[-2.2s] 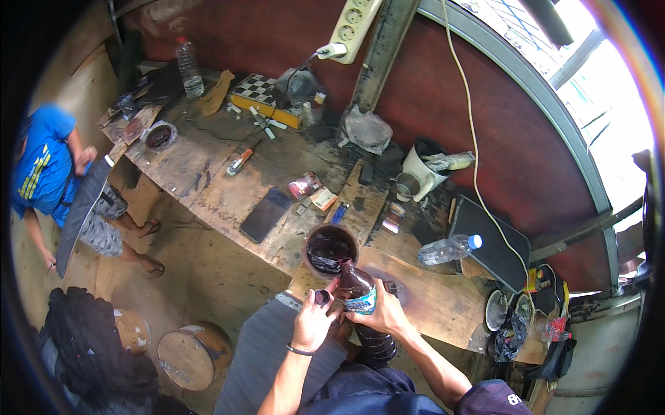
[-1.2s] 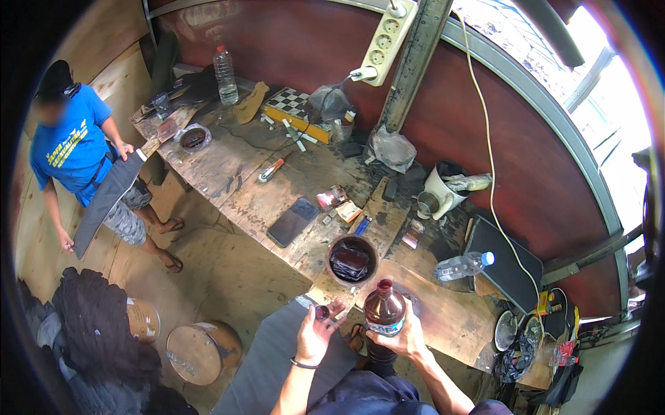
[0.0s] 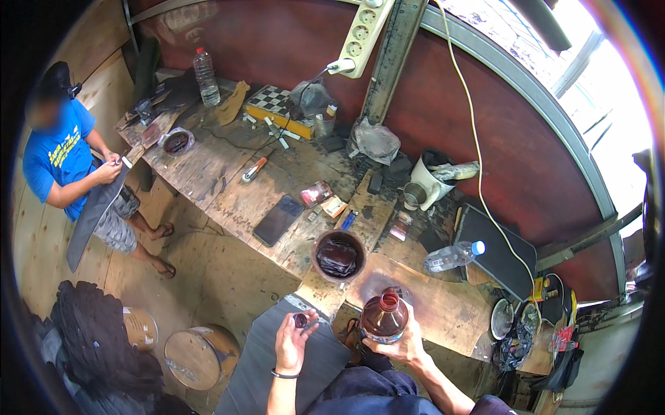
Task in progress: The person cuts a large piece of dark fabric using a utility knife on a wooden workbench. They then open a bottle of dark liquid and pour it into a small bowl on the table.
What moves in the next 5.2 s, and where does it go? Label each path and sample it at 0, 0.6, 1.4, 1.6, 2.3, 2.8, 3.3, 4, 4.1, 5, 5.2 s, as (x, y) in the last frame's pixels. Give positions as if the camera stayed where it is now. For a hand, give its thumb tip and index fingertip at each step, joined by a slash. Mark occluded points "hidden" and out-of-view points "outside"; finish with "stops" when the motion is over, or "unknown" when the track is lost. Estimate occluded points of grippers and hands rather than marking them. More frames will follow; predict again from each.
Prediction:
large plastic bottle of dark liquid: (384, 325) (373, 334) (393, 349) (407, 353) (414, 365) (392, 368) (324, 353) (241, 224) (235, 220) (213, 158) (200, 145)
blue bottle cap: (300, 321) (358, 307) (426, 327) (444, 337) (467, 353) (432, 357) (228, 360) (200, 165) (196, 161) (193, 109) (186, 99)
left hand: (286, 318)/(303, 317) (347, 309)/(355, 294) (408, 332)/(408, 318) (423, 341)/(422, 325) (434, 358)/(446, 338) (392, 349)/(420, 325) (288, 359)/(305, 316) (258, 409)/(249, 384) (260, 412)/(251, 388) (258, 414)/(257, 393) (257, 408)/(256, 388)
right hand: (364, 342)/(393, 298) (360, 357)/(380, 308) (383, 367)/(413, 328) (394, 367)/(426, 333) (411, 390)/(419, 335) (405, 396)/(371, 342) (339, 381)/(284, 326) (203, 242)/(187, 204) (199, 234)/(185, 197) (195, 155)/(215, 120) (185, 145)/(205, 110)

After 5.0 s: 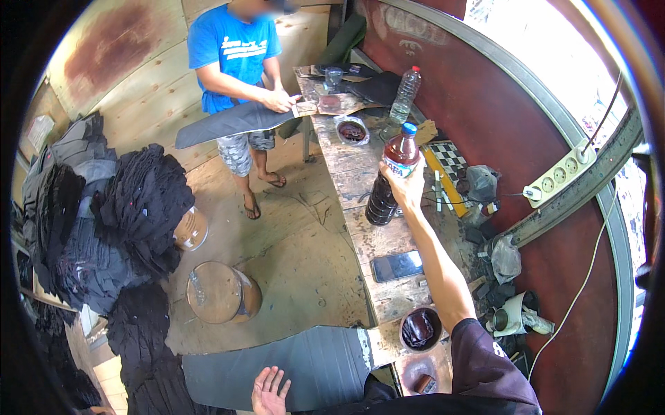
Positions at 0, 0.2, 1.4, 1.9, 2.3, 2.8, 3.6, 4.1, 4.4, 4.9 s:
large plastic bottle of dark liquid: (393, 177) (388, 158) (370, 147) stops
blue bottle cap: (408, 129) (406, 115) (381, 110) stops
left hand: (252, 385)/(266, 370) (257, 380)/(270, 366) (264, 367)/(286, 347) (328, 296)/(328, 289) (371, 281)/(352, 277) (374, 348)/(378, 339) (407, 400)/(418, 382) (395, 398)/(402, 392) (358, 359)/(359, 344) (349, 335)/(341, 314)
right hand: (381, 164)/(412, 148) (376, 148)/(408, 132) (376, 146)/(408, 145) (356, 347)/(358, 337) (369, 378)/(377, 371) (409, 374)/(406, 371) (430, 373)/(408, 364) (407, 396)/(417, 371) (430, 382)/(441, 381) (430, 377)/(439, 376)

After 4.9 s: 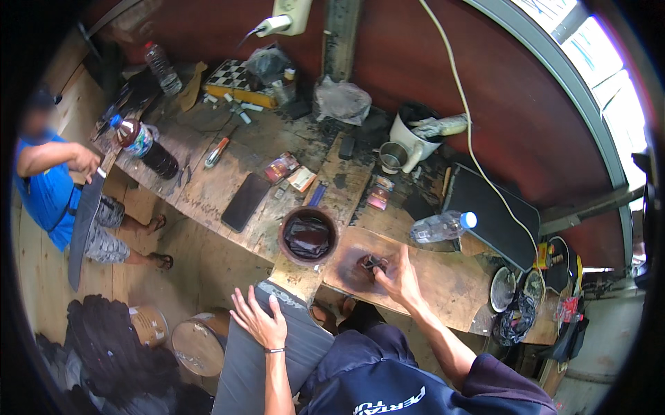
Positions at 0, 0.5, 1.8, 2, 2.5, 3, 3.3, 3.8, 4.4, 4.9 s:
small reddish-brown applicator block: (372, 266) (305, 230) (346, 232) (317, 225) (307, 234) (347, 227) (346, 245) (345, 248) (306, 233) (366, 231)
right hand: (378, 268)/(387, 259) (312, 240)/(312, 222) (364, 227)/(357, 213) (329, 234)/(331, 212) (319, 242)/(315, 225) (362, 227)/(356, 209) (361, 241)/(345, 221) (363, 245)/(348, 223) (318, 242)/(313, 223) (382, 234)/(374, 214)

